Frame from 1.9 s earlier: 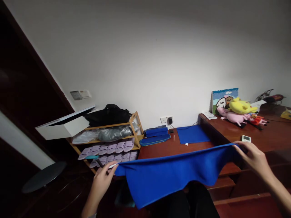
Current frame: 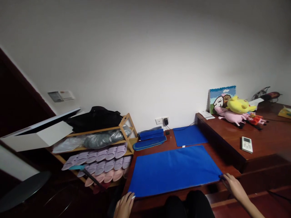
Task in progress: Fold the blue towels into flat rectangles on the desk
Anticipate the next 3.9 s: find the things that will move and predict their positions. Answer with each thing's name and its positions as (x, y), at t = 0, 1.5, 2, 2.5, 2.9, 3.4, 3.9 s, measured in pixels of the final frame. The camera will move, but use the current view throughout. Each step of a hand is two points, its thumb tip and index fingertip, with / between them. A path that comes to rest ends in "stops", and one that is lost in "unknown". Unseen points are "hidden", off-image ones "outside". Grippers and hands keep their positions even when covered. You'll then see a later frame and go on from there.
left hand: (130, 200)/(135, 194) (144, 162)/(143, 157) stops
right hand: (222, 179)/(219, 178) (184, 150)/(183, 146) (177, 155)/(178, 150) (199, 151)/(199, 146) (164, 156)/(164, 150) (184, 154)/(185, 149) (201, 152)/(203, 147)

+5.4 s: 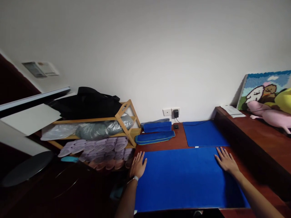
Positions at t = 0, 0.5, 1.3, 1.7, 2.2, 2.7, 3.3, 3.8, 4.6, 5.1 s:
left hand: (146, 159)/(144, 152) (145, 159)/(144, 152) (146, 158)/(144, 152) (145, 158)/(144, 152) (145, 158)/(144, 152) (143, 160)/(143, 153) (146, 180)/(146, 169) stops
right hand: (216, 155)/(218, 148) (166, 165)/(167, 155) (216, 154)/(219, 148) (171, 165)/(172, 154) (210, 158)/(211, 150) (210, 161)/(211, 152) (155, 181)/(159, 168) (217, 176)/(218, 166) (174, 186)/(176, 170) (205, 176)/(207, 164)

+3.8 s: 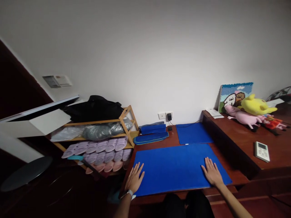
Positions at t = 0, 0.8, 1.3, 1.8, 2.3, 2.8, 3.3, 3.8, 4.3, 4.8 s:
left hand: (143, 172)/(143, 163) (143, 172)/(142, 163) (143, 172)/(142, 163) (141, 170)/(141, 163) (144, 158)/(142, 152) stops
right hand: (201, 166)/(204, 159) (167, 175)/(168, 162) (192, 167)/(195, 158) (206, 165)/(206, 156) (170, 155)/(171, 148) (206, 152)/(208, 146) (182, 150)/(184, 143) (172, 154)/(174, 147) (205, 152)/(207, 146) (197, 148)/(200, 144)

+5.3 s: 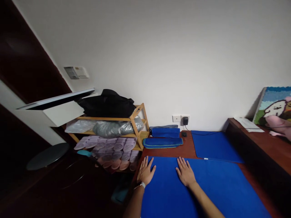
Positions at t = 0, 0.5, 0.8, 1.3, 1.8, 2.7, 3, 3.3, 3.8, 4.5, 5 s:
large blue towel: (199, 187) (194, 188) (192, 188) (197, 189) (196, 190) (199, 189) (197, 188) (194, 188) (197, 189) (196, 188) (193, 187)
left hand: (154, 165)/(152, 157) (154, 164)/(152, 156) (154, 164)/(152, 156) (154, 165)/(152, 156) (154, 164)/(153, 156) (154, 164)/(152, 157) (154, 164)/(152, 156) (154, 163)/(152, 156) (151, 187)/(153, 176) (150, 190)/(152, 178) (151, 190)/(151, 177)
right hand: (176, 167)/(177, 159) (230, 170)/(232, 162) (231, 170)/(232, 162) (185, 166)/(188, 156) (208, 169)/(211, 161) (177, 169)/(179, 159) (191, 168)/(194, 159) (232, 170)/(233, 163) (204, 194)/(204, 178) (205, 192)/(208, 179) (252, 202)/(251, 189)

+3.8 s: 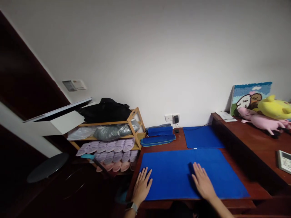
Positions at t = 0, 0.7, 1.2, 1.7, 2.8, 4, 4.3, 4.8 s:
left hand: (150, 178)/(151, 168) (150, 180)/(150, 171) (150, 180)/(150, 170) (150, 180)/(150, 170) (145, 173)/(147, 170) (151, 156)/(151, 152) (220, 184)/(220, 182) unknown
right hand: (192, 175)/(193, 164) (194, 175)/(197, 165) (229, 176)/(230, 168) (177, 178)/(178, 167) (216, 169)/(216, 159) (218, 154)/(217, 148) (220, 152)/(217, 148) (221, 150)/(217, 149)

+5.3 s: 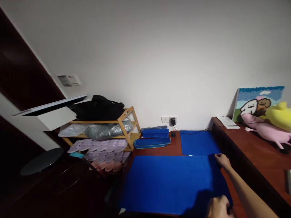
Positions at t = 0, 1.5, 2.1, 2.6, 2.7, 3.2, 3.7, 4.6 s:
large blue towel: (173, 183) (150, 187) (141, 193) (137, 201) (145, 212) outside outside (168, 178)
left hand: (232, 213)/(234, 207) (119, 212)/(122, 209) (114, 202)/(116, 202) (101, 189)/(106, 180) (104, 184)/(108, 176) (117, 199)/(121, 188) (128, 195)/(131, 183) (144, 172)/(144, 170)
right hand: (214, 154)/(214, 156) (135, 161)/(134, 161) (140, 155)/(142, 155) (176, 155)/(175, 150) (182, 160)/(180, 154) (240, 213)/(227, 205) (235, 211)/(223, 196) (174, 147)/(170, 147)

